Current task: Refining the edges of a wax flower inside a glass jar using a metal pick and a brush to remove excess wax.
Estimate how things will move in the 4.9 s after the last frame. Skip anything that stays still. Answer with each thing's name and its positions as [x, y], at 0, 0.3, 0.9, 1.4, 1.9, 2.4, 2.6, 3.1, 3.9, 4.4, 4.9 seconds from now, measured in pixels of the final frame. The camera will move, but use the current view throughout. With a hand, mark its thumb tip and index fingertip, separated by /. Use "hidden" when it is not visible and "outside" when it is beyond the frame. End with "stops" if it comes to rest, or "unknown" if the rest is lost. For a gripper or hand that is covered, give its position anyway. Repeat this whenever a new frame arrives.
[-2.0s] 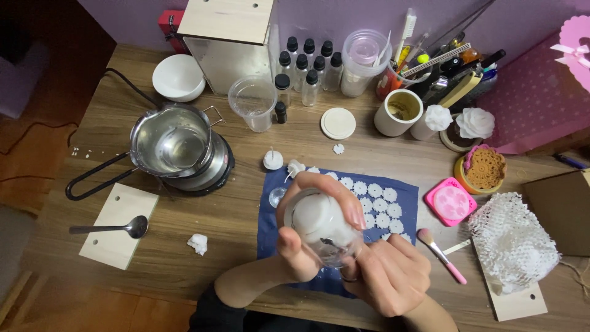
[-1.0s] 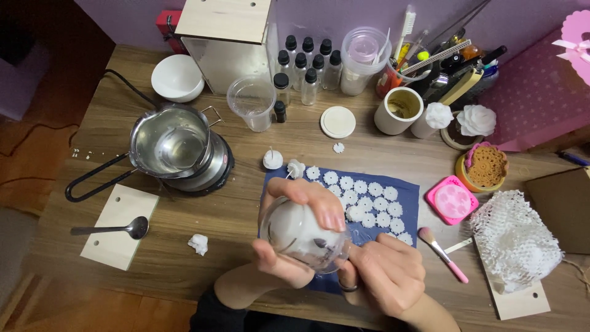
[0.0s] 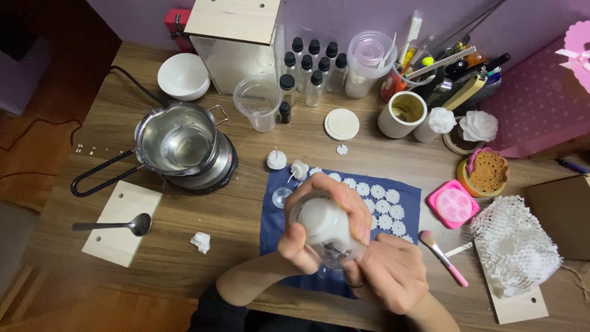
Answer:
clear glass jar with white wax: [326, 230] [323, 218] [324, 213] [326, 216] [324, 215] [323, 218] [319, 217] [323, 230] [319, 238] [320, 236] [294, 214]
metal pick: [348, 258] [339, 246] [352, 232] [351, 233] [344, 235] [341, 239] [337, 243] [348, 253] [343, 260] [341, 258] [331, 249]
left hand: [300, 225]/[343, 209] [291, 210]/[336, 194] [300, 208]/[334, 186] [302, 206]/[337, 186] [303, 213]/[332, 188] [299, 221]/[325, 189] [284, 219]/[321, 188] [297, 248]/[334, 207] [295, 251]/[324, 219] [294, 252]/[323, 216] [236, 226]/[287, 161]
right hand: [348, 264]/[350, 252] [344, 257]/[351, 243] [353, 244]/[358, 232] [354, 245]/[355, 231] [348, 246]/[354, 235] [344, 251]/[349, 245] [345, 257]/[345, 237] [347, 263]/[356, 250] [347, 267]/[353, 269] [346, 267]/[352, 269] [333, 259]/[334, 242]

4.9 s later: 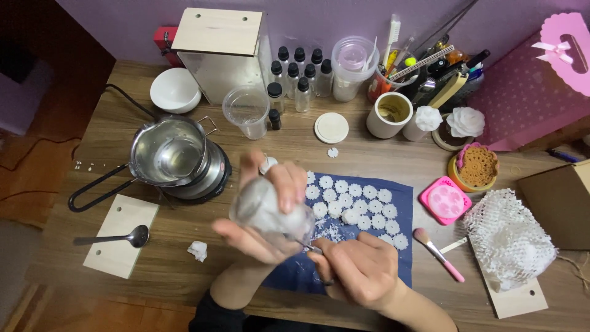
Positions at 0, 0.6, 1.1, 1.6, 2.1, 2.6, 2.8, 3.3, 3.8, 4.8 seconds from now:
clear glass jar with white wax: [272, 216] [292, 214] [286, 220] [281, 222] [282, 222] [282, 219] [284, 209] [302, 212] [293, 209] [297, 214]
metal pick: [315, 249] [328, 242] [329, 244] [324, 248] [322, 246] [314, 247] [314, 240] [326, 235] [321, 230] [336, 234]
left hand: [216, 230]/[263, 166] [234, 223]/[298, 187] [238, 231]/[296, 195] [232, 229]/[291, 199] [229, 224]/[289, 198] [238, 238]/[282, 188] [238, 219]/[282, 180] [261, 217]/[305, 185] [262, 199]/[304, 182] [272, 231]/[313, 187]
right hand: [317, 258]/[319, 242] [326, 250]/[335, 228] [330, 254]/[330, 241] [325, 256]/[326, 244] [323, 255]/[327, 244] [316, 253]/[325, 238] [315, 247]/[323, 226] [329, 245]/[337, 235] [321, 241]/[328, 242] [334, 246]/[344, 226]

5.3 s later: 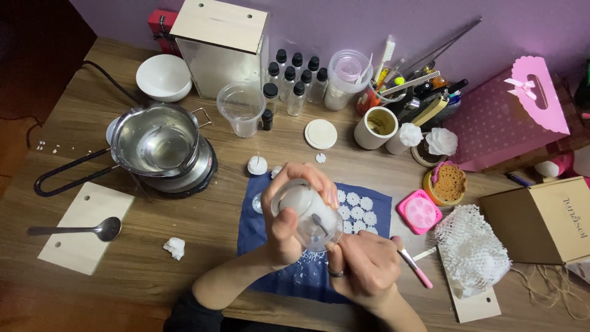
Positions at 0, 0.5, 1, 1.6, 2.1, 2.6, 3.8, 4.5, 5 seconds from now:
clear glass jar with white wax: [307, 214] [292, 208] [299, 205] [302, 211] [296, 214] [309, 215] [298, 199] [313, 210] [312, 214]
metal pick: [330, 238] [314, 241] [330, 233] [330, 240] [324, 240] [331, 246] [319, 230] [329, 237] [327, 241]
left hand: [291, 212]/[319, 192] [272, 221]/[299, 187] [264, 218]/[307, 177] [278, 214]/[312, 190] [266, 215]/[304, 192] [275, 225]/[324, 198] [266, 211]/[295, 170] [282, 212]/[318, 185] [282, 211]/[316, 189]
right hand: [333, 247]/[334, 246] [316, 250]/[319, 241] [327, 241]/[336, 219] [334, 250]/[335, 236] [325, 248]/[332, 235] [330, 253]/[339, 246] [324, 240]/[326, 220] [337, 249]/[335, 235] [335, 251]/[328, 239]

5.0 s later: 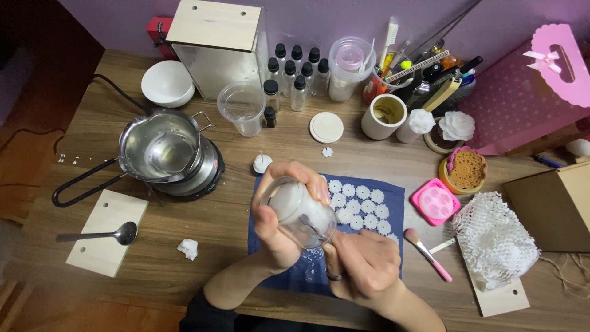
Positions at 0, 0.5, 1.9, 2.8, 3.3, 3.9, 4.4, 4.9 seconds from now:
metal pick: [323, 237] [322, 235] [316, 242] [326, 247] [313, 245] [321, 246] [321, 244] [322, 253]
left hand: [264, 210]/[304, 185] [279, 237]/[297, 188] [266, 226]/[306, 188] [279, 234]/[308, 195] [250, 220]/[291, 185] [259, 221]/[301, 192] [254, 215]/[295, 185] [273, 226]/[341, 202]
right hand: [330, 247]/[325, 235] [323, 247]/[329, 222] [320, 250]/[339, 258] [327, 258]/[335, 237] [316, 253]/[324, 235] [323, 256]/[329, 245] [326, 253]/[326, 239] [328, 257]/[316, 238]

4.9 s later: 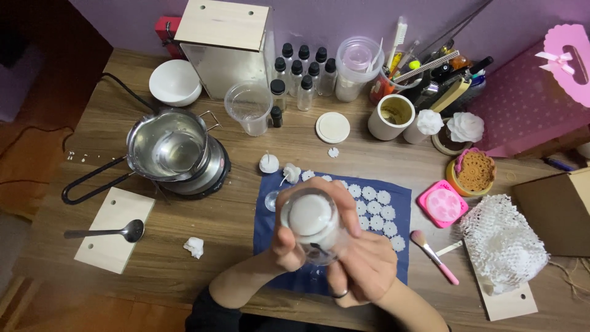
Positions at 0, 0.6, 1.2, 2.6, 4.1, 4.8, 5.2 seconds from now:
clear glass jar with white wax: [313, 224] [301, 221] [302, 214] [320, 228] [319, 211] [330, 214] [325, 212]
metal pick: [330, 258] [324, 256] [325, 249] [335, 262] [336, 245] [335, 249] [332, 248]
left hand: [283, 233]/[350, 208] [279, 241]/[328, 201] [263, 209]/[323, 190] [302, 263]/[352, 212] [299, 223]/[350, 181] [303, 211]/[362, 174] [302, 225]/[353, 198]
right hand: [336, 263]/[324, 243] [331, 264]/[316, 258] [332, 257]/[321, 257] [337, 262]/[343, 276] [336, 248]/[330, 258] [331, 247]/[331, 258] [333, 249]/[331, 262]

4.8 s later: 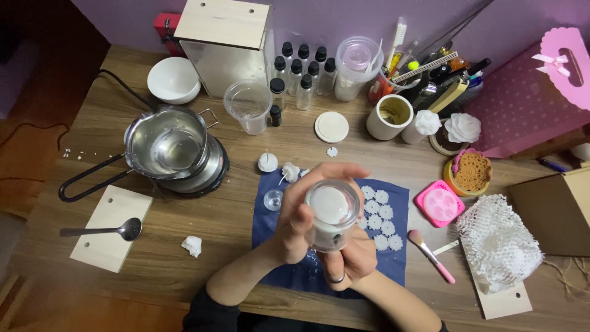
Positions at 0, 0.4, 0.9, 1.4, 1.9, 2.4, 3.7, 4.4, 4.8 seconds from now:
clear glass jar with white wax: [332, 214] [327, 212] [322, 207] [343, 222] [327, 203] [341, 206] [357, 219] [328, 204] [353, 214]
metal pick: [336, 249] [332, 248] [335, 241] [345, 259] [337, 236] [343, 240] [353, 255] [347, 235] [350, 252]
left hand: [306, 212]/[364, 175] [305, 225]/[354, 198] [296, 223]/[346, 187] [322, 236]/[379, 209] [312, 219]/[350, 182] [328, 212]/[369, 179] [342, 235]/[383, 199] [294, 193]/[359, 171] [335, 230]/[379, 194]
right hand: [332, 247]/[331, 258] [334, 250]/[332, 262] [331, 242]/[331, 257] [344, 249]/[349, 264] [335, 240]/[331, 257] [341, 249]/[322, 246] [347, 264]/[324, 258] [341, 247]/[335, 257] [346, 263]/[323, 256]

